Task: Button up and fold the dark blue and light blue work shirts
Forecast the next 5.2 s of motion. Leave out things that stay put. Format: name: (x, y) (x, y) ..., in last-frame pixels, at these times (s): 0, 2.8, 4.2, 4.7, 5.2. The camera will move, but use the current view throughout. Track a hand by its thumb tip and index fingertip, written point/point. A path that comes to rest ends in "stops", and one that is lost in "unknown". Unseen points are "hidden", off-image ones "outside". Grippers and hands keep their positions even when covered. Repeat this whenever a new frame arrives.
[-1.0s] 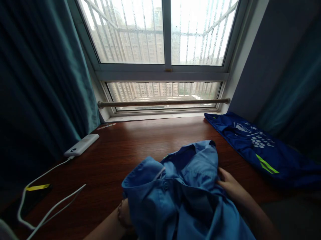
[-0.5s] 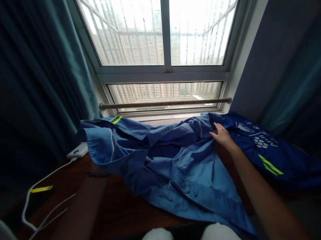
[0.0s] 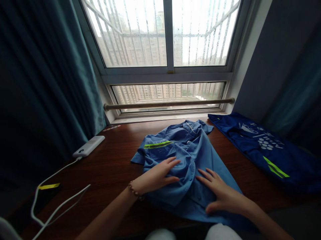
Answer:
light blue work shirt: (183, 167) (182, 180) (180, 172) (179, 180) (179, 172)
left hand: (178, 184)/(183, 163) (161, 139)/(156, 140) (191, 163)/(209, 173) unknown
right hand: (208, 213)/(197, 177) (203, 119)/(202, 118) (173, 133)/(172, 131) (173, 151)/(169, 144) (177, 140)/(177, 139)

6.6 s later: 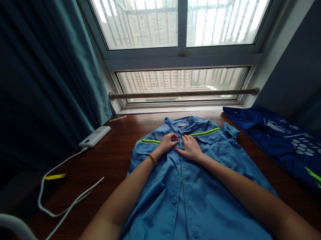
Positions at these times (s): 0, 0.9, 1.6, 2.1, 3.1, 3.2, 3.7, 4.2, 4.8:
right hand: (176, 149)/(182, 136) (188, 132)/(185, 133) (187, 135)/(184, 135) (184, 138)/(180, 134) (184, 137)/(183, 134) (185, 134)/(182, 132) (184, 140)/(183, 137) stops

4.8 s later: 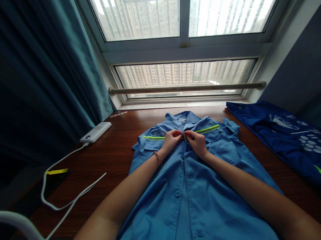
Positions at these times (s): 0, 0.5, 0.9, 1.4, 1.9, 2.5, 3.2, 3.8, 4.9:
left hand: (184, 136)/(183, 134) (184, 136)/(184, 136) (183, 134)/(180, 136) (181, 132)/(176, 131) (182, 134)/(177, 129) (177, 129)/(176, 126) (180, 148)/(181, 149) (180, 149)/(179, 150) (179, 142)/(179, 147)
right hand: (186, 135)/(183, 133) (186, 136)/(184, 133) (185, 137)/(184, 133) (184, 136)/(184, 132) (184, 137)/(184, 133) (184, 155)/(185, 151) (187, 145)/(188, 145) (181, 149)/(183, 146) (184, 144)/(182, 145)

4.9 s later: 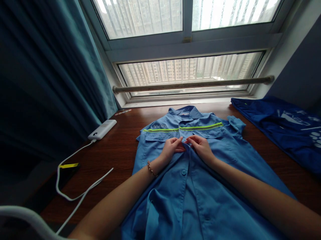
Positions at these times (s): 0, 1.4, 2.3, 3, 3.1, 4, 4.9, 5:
light blue work shirt: (190, 167) (190, 167) (187, 151) stops
left hand: (183, 138)/(183, 143) (185, 143)/(184, 139) (177, 125)/(176, 123) (179, 130)/(178, 125) (179, 133)/(178, 129) (184, 146)/(182, 145) (182, 140)/(181, 140) (181, 139)/(181, 141)
right hand: (188, 140)/(186, 141) (186, 139)/(188, 138) (181, 142)/(186, 138) (187, 138)/(187, 140) (187, 138)/(186, 139) (183, 142)/(182, 135) stops

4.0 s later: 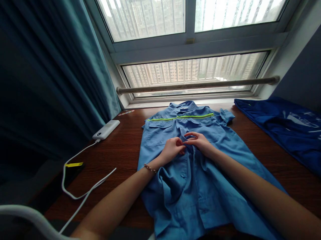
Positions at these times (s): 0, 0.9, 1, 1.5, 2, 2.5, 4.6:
light blue work shirt: (190, 155) (190, 154) (190, 154) (188, 154) (188, 155) (189, 155) (187, 138)
left hand: (187, 147)/(184, 146) (184, 141)/(183, 141) (184, 140)/(183, 142) (182, 141)/(178, 140) (181, 141)/(176, 138) (183, 144)/(177, 138) (178, 144)/(176, 139)

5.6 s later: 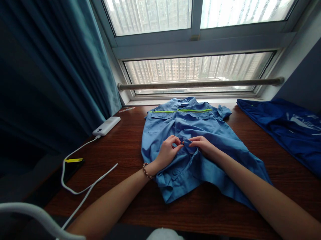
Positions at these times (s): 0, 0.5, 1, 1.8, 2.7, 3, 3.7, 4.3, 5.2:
left hand: (183, 145)/(182, 146) (185, 153)/(186, 151) (182, 143)/(182, 142) (182, 145)/(181, 143) (183, 145)/(182, 146) (183, 144)/(183, 147) (182, 142)/(179, 144) (181, 145)/(175, 140) (187, 152)/(183, 145)
right hand: (189, 146)/(184, 143) (193, 142)/(187, 137) (192, 143)/(186, 141) (187, 144)/(183, 143) (185, 145)/(183, 144) (184, 147)/(184, 147) (184, 146)/(183, 144) (183, 147)/(183, 142) (184, 142)/(187, 147)

